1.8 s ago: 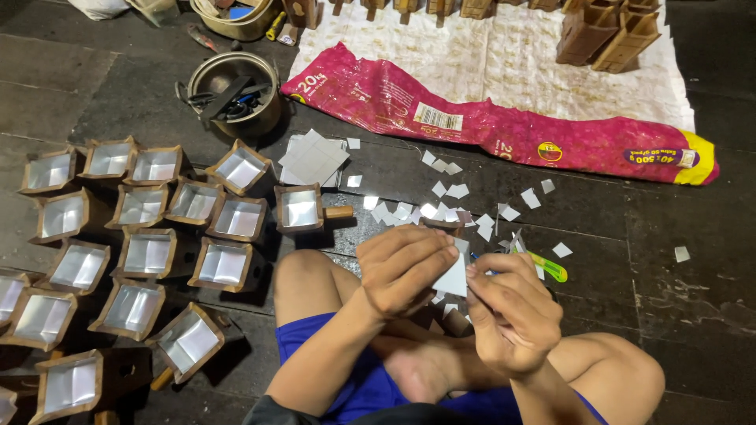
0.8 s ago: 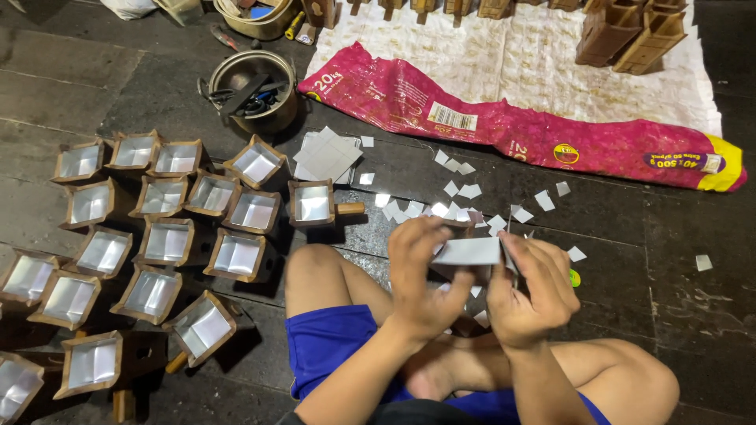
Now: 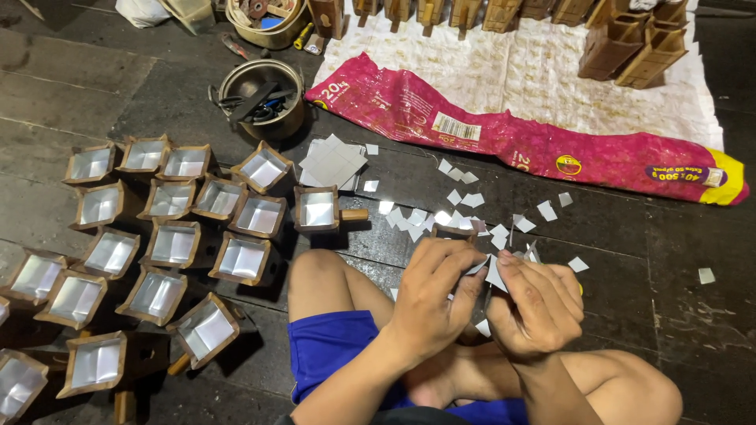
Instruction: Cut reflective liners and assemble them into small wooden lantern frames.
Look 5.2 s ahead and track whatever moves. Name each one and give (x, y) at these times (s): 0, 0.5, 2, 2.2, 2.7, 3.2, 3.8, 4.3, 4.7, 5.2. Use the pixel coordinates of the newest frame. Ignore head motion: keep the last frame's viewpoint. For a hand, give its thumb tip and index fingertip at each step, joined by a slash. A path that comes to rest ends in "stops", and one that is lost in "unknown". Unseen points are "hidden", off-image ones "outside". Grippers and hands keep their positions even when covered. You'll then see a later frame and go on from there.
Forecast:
folded silver reflective liner: (491, 272) (484, 271) (516, 254) (516, 265) (523, 270) (515, 269) (525, 264) (517, 262) (504, 249) (522, 254)
left hand: (479, 268)/(481, 258) (472, 270)/(475, 260) (506, 262)/(510, 241) (502, 270)/(511, 248) (525, 250)/(525, 250) (520, 250)/(521, 250) (526, 249)/(525, 247) (528, 263)/(515, 246) (472, 238)/(479, 229) (500, 258)/(509, 255)
right hand: (522, 280)/(500, 262) (515, 277)/(492, 261) (529, 249)/(520, 249) (524, 256)/(520, 254) (531, 272)/(528, 261) (522, 263)/(519, 265) (527, 272)/(528, 271) (521, 274)/(514, 274) (530, 277)/(540, 241) (541, 261)/(532, 255)

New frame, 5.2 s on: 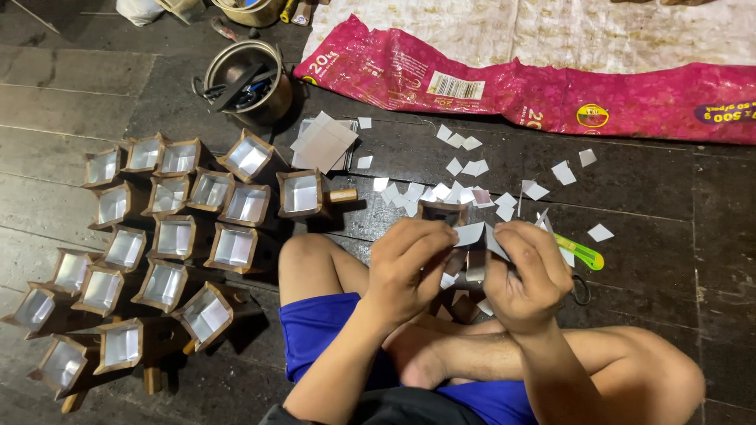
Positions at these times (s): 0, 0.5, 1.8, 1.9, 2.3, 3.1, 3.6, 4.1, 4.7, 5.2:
folded silver reflective liner: (480, 237) (490, 253) (475, 250) (474, 248) (476, 244) (485, 251) (483, 274) (485, 273) (475, 267) (480, 255)
left hand: (452, 243)/(459, 241) (475, 251)/(481, 236) (463, 255)/(468, 245) (459, 253)/(466, 244) (468, 252)/(470, 242) (472, 254)/(481, 236) (474, 255)/(478, 251) (476, 253)/(480, 250) (462, 251)/(477, 243) (470, 241)/(482, 232)
right hand: (505, 243)/(495, 238) (500, 255)/(498, 245) (496, 248)/(480, 240) (496, 246)/(479, 240) (499, 243)/(482, 237) (493, 253)/(492, 241) (497, 277)/(500, 263) (498, 278)/(500, 260) (490, 266)/(486, 261) (490, 262)/(490, 259)

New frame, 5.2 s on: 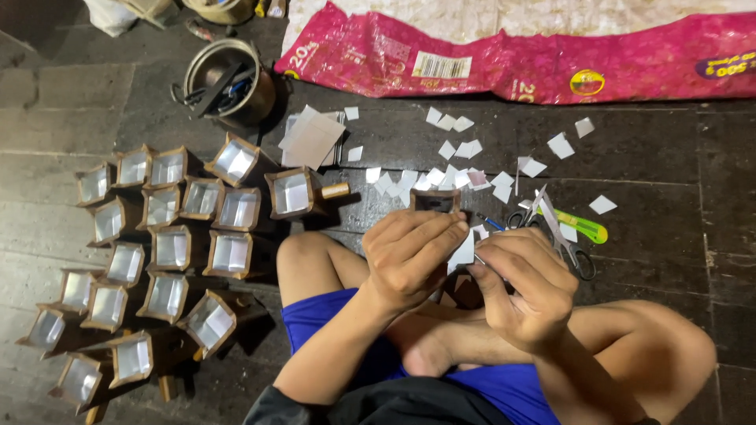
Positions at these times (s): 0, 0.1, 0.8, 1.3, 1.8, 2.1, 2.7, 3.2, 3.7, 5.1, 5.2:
folded silver reflective liner: (464, 250) (467, 250) (467, 261) (502, 257) (490, 258) (482, 247) (475, 248) (472, 251) (467, 251) (456, 254) (450, 258)
left hand: (451, 238)/(465, 227) (454, 240)/(467, 227) (451, 251)/(442, 228) (472, 257)/(483, 245) (471, 251)/(479, 240) (465, 250)/(470, 235) (458, 249)/(464, 242) (455, 261)/(459, 255) (441, 265)/(442, 254) (418, 304)/(425, 278) (437, 292)/(427, 252)
right hand: (476, 257)/(476, 253) (479, 261)/(477, 255) (488, 281)/(517, 235) (517, 247)/(506, 231) (507, 250)/(493, 238) (492, 246)/(489, 233) (483, 232)/(479, 230) (481, 235)/(475, 234) (478, 238)/(474, 236) (479, 239)/(474, 231) (479, 247)/(474, 233)

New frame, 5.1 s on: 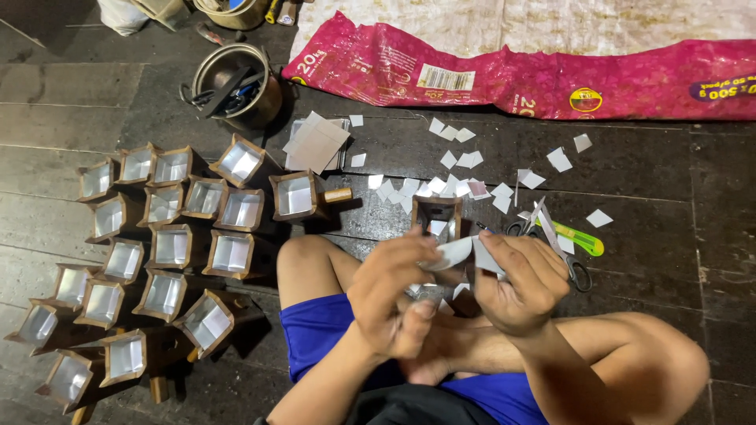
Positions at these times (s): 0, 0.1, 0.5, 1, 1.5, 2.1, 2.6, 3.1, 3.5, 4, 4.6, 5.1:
folded silver reflective liner: (465, 255) (458, 259) (467, 274) (463, 274) (466, 271) (469, 271) (465, 260) (472, 271) (476, 263) (473, 259) (489, 254) (493, 256)
left hand: (429, 300)/(435, 277) (446, 290)/(438, 251) (453, 268)/(456, 263) (449, 268)/(455, 266) (447, 275)/(459, 263) (452, 266)/(461, 260) (450, 260)/(458, 254) (443, 261)/(458, 256) (442, 266)/(464, 249) (441, 259)/(460, 247) (476, 262)/(477, 247) (477, 255)/(484, 238)
right hand: (486, 243)/(481, 234) (485, 250)/(482, 237) (477, 278)/(482, 260) (470, 274)/(472, 274) (473, 275)/(475, 278) (476, 278)/(478, 281) (474, 278)/(470, 276) (478, 272)/(480, 265) (497, 260)/(485, 259) (497, 254)/(483, 250) (498, 237)/(491, 231) (491, 257)/(504, 250)

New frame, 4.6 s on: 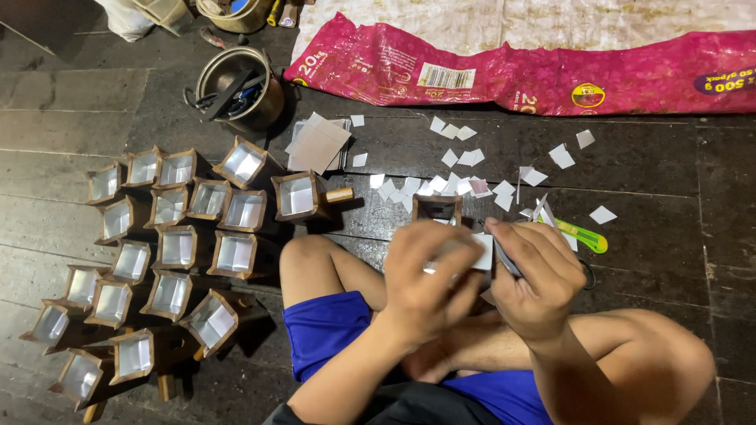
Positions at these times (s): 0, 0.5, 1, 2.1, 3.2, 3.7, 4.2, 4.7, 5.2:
folded silver reflective liner: (486, 251) (490, 254) (493, 262) (481, 257) (465, 234) (449, 220) (486, 189) (495, 178) (524, 163)
small wooden lantern frame: (437, 210) (437, 210) (437, 210) (437, 210) hidden hidden (433, 226) (435, 225) (435, 215)
left hand: (473, 260)/(473, 245) (472, 253)/(480, 236) (472, 249)/(481, 242) (470, 258)/(475, 253) (433, 214)/(447, 198) (429, 196)/(442, 188) (424, 202)/(417, 177) (430, 255)/(426, 197) (420, 245)/(397, 183)
right hand: (495, 235)/(489, 229) (488, 255)/(501, 248) (494, 256)/(499, 254) (479, 251)/(491, 247) (489, 212)/(478, 210) (456, 219)/(460, 196) (475, 226)/(501, 163) (480, 215)/(525, 152) (500, 200)/(559, 142)

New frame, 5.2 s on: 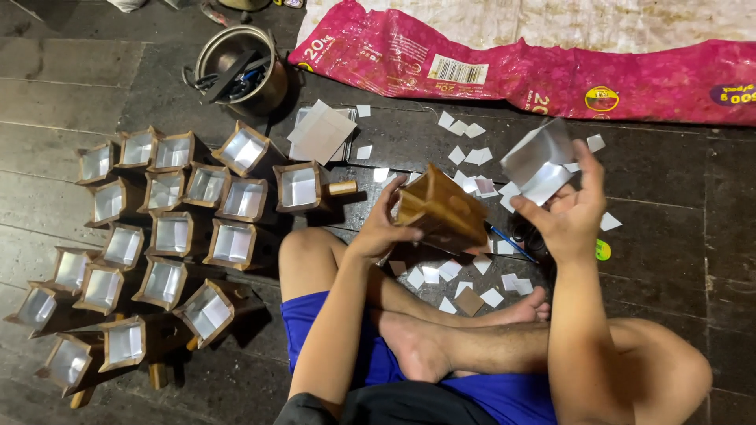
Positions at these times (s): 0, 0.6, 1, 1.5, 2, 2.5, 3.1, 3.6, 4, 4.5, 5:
folded silver reflective liner: (540, 163) (453, 208) (453, 206) (453, 206) (451, 205) (448, 205) (449, 205) (450, 210) stops
small wooden lantern frame: (443, 211) (440, 237) (434, 227) (432, 225) (429, 228) (427, 222) (425, 221) (427, 217) stops
left hand: (426, 241)/(404, 176) (471, 246)/(418, 202) (419, 212)/(423, 201) (431, 213)/(428, 206) (425, 219)/(423, 206) (428, 227)/(428, 214) (428, 197)/(428, 178) (434, 188)/(439, 177) (435, 188)/(438, 180) (432, 206)/(431, 182) (433, 215)/(428, 184)
right hand: (512, 199)/(578, 143) (453, 244)/(465, 181) (453, 237)/(461, 182) (448, 233)/(458, 181) (446, 229)/(458, 181) (447, 228)/(457, 183) (449, 228)/(458, 188) (447, 229)/(457, 191) (447, 228)/(454, 190) stops

